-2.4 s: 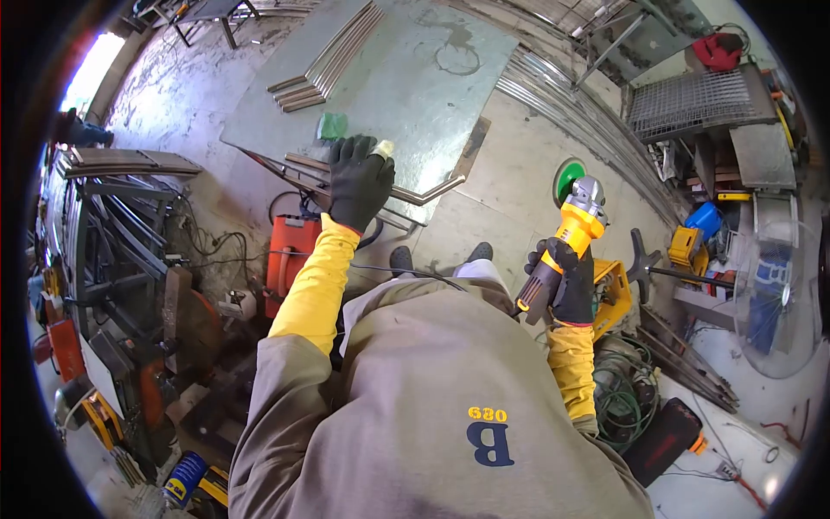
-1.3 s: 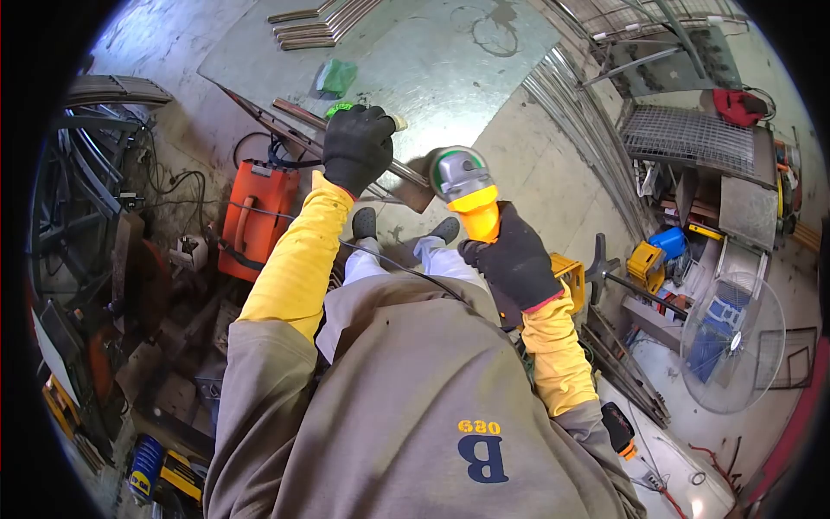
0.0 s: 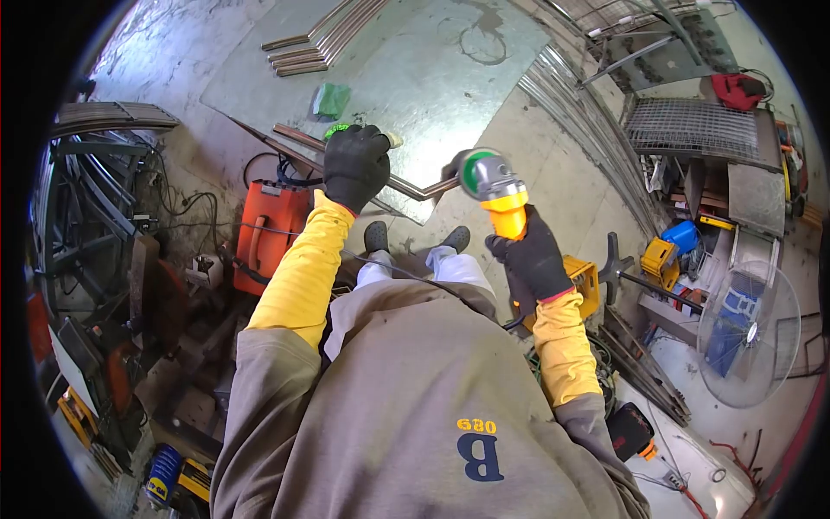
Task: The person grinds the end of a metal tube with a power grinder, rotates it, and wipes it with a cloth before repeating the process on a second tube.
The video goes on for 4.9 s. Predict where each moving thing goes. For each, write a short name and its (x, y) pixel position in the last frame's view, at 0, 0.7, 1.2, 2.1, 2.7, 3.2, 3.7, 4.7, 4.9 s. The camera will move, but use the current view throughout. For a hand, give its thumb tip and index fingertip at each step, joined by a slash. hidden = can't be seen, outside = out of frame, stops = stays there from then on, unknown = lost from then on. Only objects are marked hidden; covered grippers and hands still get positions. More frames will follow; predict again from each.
yellow angle grinder with green disc: (504, 210) (485, 220) (480, 229) (548, 219) (567, 283) (567, 287) (572, 281) (533, 201) (532, 198)
bent steel tube: (392, 182) (390, 180) (390, 180) (388, 178) (367, 165) (360, 161) (353, 177) (368, 199) (359, 199)
left hand: (380, 149)/(389, 144) (382, 149)/(391, 145) (380, 150)/(390, 142) (377, 150)/(391, 142) (366, 137)/(379, 128) (299, 127)/(299, 144) (283, 147)/(286, 147) (246, 177)/(271, 170) (232, 179)/(261, 163)
right hand: (490, 238)/(504, 213) (474, 249)/(492, 216) (467, 258)/(486, 224) (528, 227)/(534, 218) (559, 288)/(552, 276) (557, 289)/(551, 279) (560, 286)/(553, 277) (523, 223)/(522, 200) (519, 222)/(519, 202)

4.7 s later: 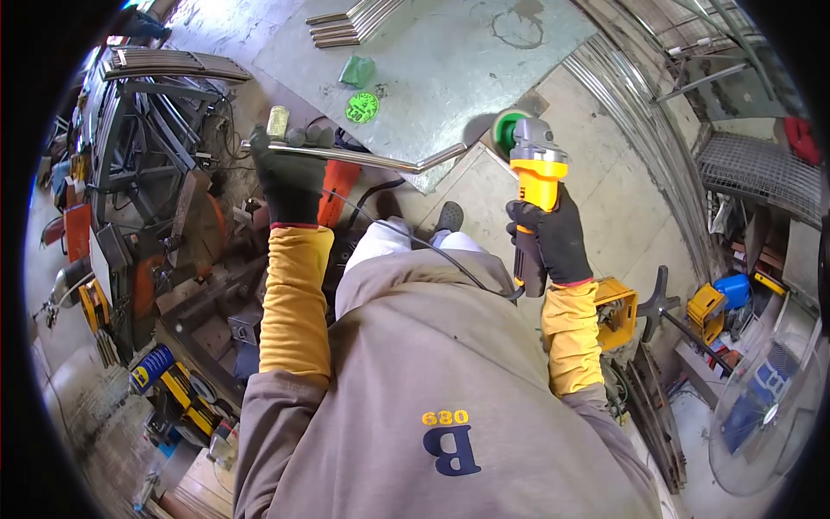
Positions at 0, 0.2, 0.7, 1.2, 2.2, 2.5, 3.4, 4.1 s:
yellow angle grinder with green disc: (537, 186) (535, 182) (490, 186) (448, 186) (462, 176) (442, 190) (478, 177) (503, 182)
bent steel tube: (361, 157) (353, 156) (344, 156) (349, 152) (338, 151) (339, 152) (334, 158) (333, 159)
left hand: (260, 127)/(285, 124) (250, 128)/(279, 118) (275, 109)/(285, 131) (281, 102)/(291, 120) (276, 102)/(287, 121) (273, 105)/(289, 121) (278, 124)/(291, 116) (297, 195)/(303, 165)
right hand: (518, 206)/(528, 184) (513, 204)/(523, 185) (469, 212)/(492, 191) (433, 218)/(463, 192) (445, 207)/(476, 182) (429, 221)/(460, 192) (452, 202)/(481, 185) (472, 198)/(497, 184)

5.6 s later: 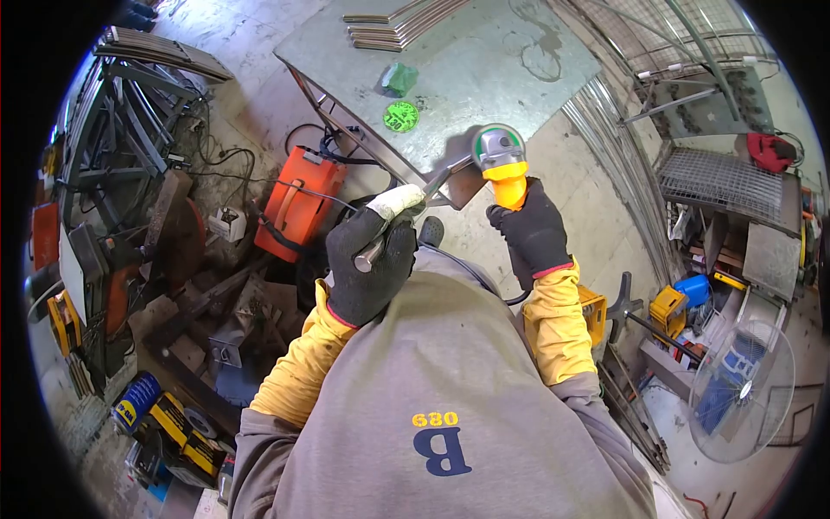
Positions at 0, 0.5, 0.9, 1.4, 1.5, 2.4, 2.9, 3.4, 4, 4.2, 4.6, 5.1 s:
yellow angle grinder with green disc: (507, 186) (495, 199) (564, 206) (568, 218) (563, 217) (503, 198) (501, 197) (499, 196) (529, 187) (522, 185) (497, 187) (510, 177)
bent steel tube: (427, 192) (409, 177) (400, 173) (419, 185) (430, 197) (450, 225) (448, 224) (447, 224) (439, 213) (440, 211) (441, 213) (439, 206)
left hand: (394, 219)/(414, 193) (382, 200)/(392, 172) (360, 223)/(359, 187) (380, 234)/(389, 256) (407, 257)/(406, 269) (444, 288)/(447, 297) (444, 288)/(445, 295) (443, 289)/(442, 299) (428, 280)/(425, 283) (430, 279)/(426, 284) (433, 278)/(428, 286) (429, 272)/(423, 273)
right hand: (490, 210)/(512, 190) (481, 224)/(503, 198) (543, 214)/(551, 204) (548, 229)/(558, 218) (542, 229)/(554, 214) (489, 222)/(509, 191) (487, 218)/(508, 190) (486, 219)/(505, 191) (511, 210)/(527, 189) (507, 210)/(523, 187) (486, 215)/(504, 184) (498, 204)/(510, 185)

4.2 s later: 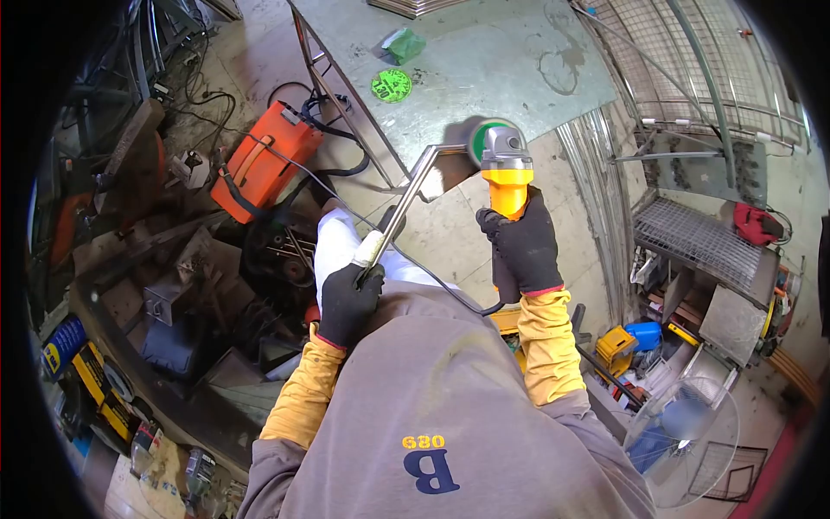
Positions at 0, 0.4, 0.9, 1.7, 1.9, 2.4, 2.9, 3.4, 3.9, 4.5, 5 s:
yellow angle grinder with green disc: (507, 191) (478, 187) (496, 178) (495, 172) (523, 175) (485, 176) (494, 177) (559, 202) (574, 255) (569, 273) (572, 275)
bent steel tube: (407, 199) (407, 202) (407, 193) (406, 192) (406, 191) (404, 196) (406, 190) (412, 179) (446, 126) (466, 109) (466, 109)
green polishing compound block in plastic wrap: (402, 45) (402, 45) (402, 45) (402, 45) (402, 45) (402, 45) (402, 45) (402, 45) (402, 45) (402, 45) (411, 29)
left hand: (379, 273)/(373, 277) (383, 272)/(376, 280) (379, 264)/(373, 263) (380, 265)/(375, 266) (381, 266)/(373, 272) (380, 266)/(374, 267) (384, 263)/(375, 268) (372, 256)/(359, 260) (365, 182)/(375, 164) (414, 74)/(399, 39) (419, 35)/(411, 36)
right hand: (483, 214)/(506, 193) (458, 214)/(486, 185) (475, 204)/(493, 187) (477, 204)/(491, 185) (501, 203)/(517, 189) (469, 206)/(488, 181) (477, 205)/(500, 176) (537, 201)/(539, 196) (572, 256)/(564, 236) (565, 274)/(554, 262) (565, 281)/(552, 270)

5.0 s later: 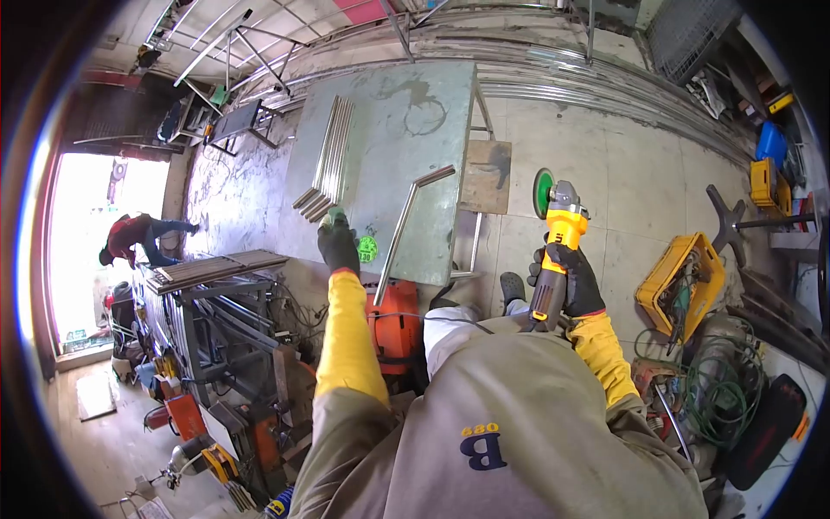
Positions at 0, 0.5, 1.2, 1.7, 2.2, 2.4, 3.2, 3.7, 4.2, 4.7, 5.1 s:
yellow angle grinder with green disc: (563, 234) (563, 228) (570, 225) (570, 223) (585, 228) (580, 227) (567, 225) (576, 228) (579, 229) (577, 227) (549, 211)
bent steel tube: (402, 221) (402, 221) (402, 221) (402, 221) (402, 221) (402, 221) (394, 231) (352, 295) (353, 284) (372, 277) (399, 299)
green polishing compound block in plastic wrap: (336, 217) (511, 209) (533, 188) (519, 184) (352, 228) (356, 236) stops
left hand: (343, 214)/(344, 216) (511, 220)/(499, 188) (531, 197)/(519, 165) (519, 185)/(524, 178) (354, 223)/(341, 226) (360, 241)/(336, 233) (368, 300)/(372, 291) (305, 320)/(303, 312) (286, 311)/(292, 307) (319, 293)/(330, 281) (398, 339)/(391, 321)
right hand: (554, 249)/(549, 246) (554, 246)/(545, 235) (561, 245)/(554, 234) (560, 244)/(551, 226) (576, 244)/(566, 227) (570, 244)/(560, 224) (559, 244)/(550, 229) (567, 241)/(559, 231) (571, 241)/(562, 232) (568, 241)/(560, 230) (537, 234)/(540, 216)

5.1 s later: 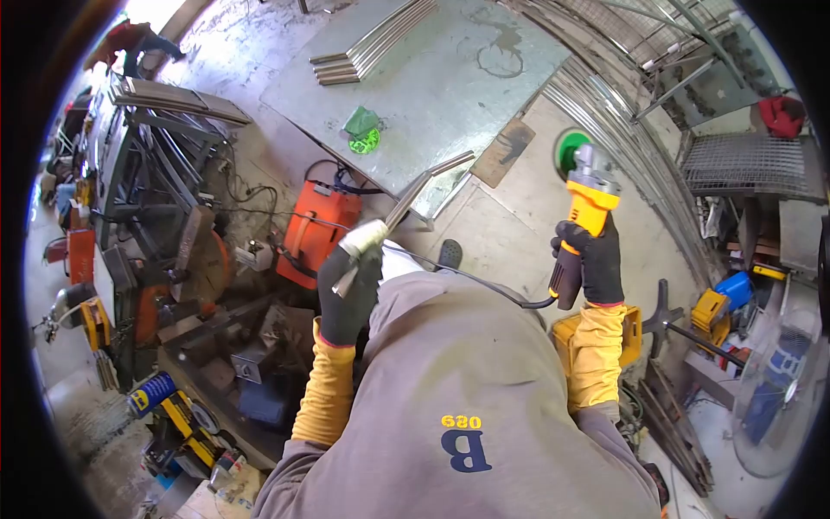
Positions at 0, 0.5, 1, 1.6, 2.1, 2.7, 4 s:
yellow angle grinder with green disc: (587, 211) (494, 187) (464, 179) (464, 179) (467, 186) (468, 188) (466, 178)
bent steel tube: (403, 205) (430, 239) (436, 238) (433, 238) (428, 239) (416, 236) (373, 198)
left hand: (373, 250)/(376, 225) (425, 302)/(424, 283) (427, 305)/(428, 286) (424, 306)/(425, 285) (423, 305)/(422, 284) (415, 297)/(414, 273) (361, 223)/(366, 212)
right hand: (569, 223)/(573, 210) (479, 215)/(495, 190) (456, 209)/(475, 180) (456, 207)/(476, 177) (459, 213)/(479, 179) (460, 216)/(479, 182) (454, 205)/(474, 176)

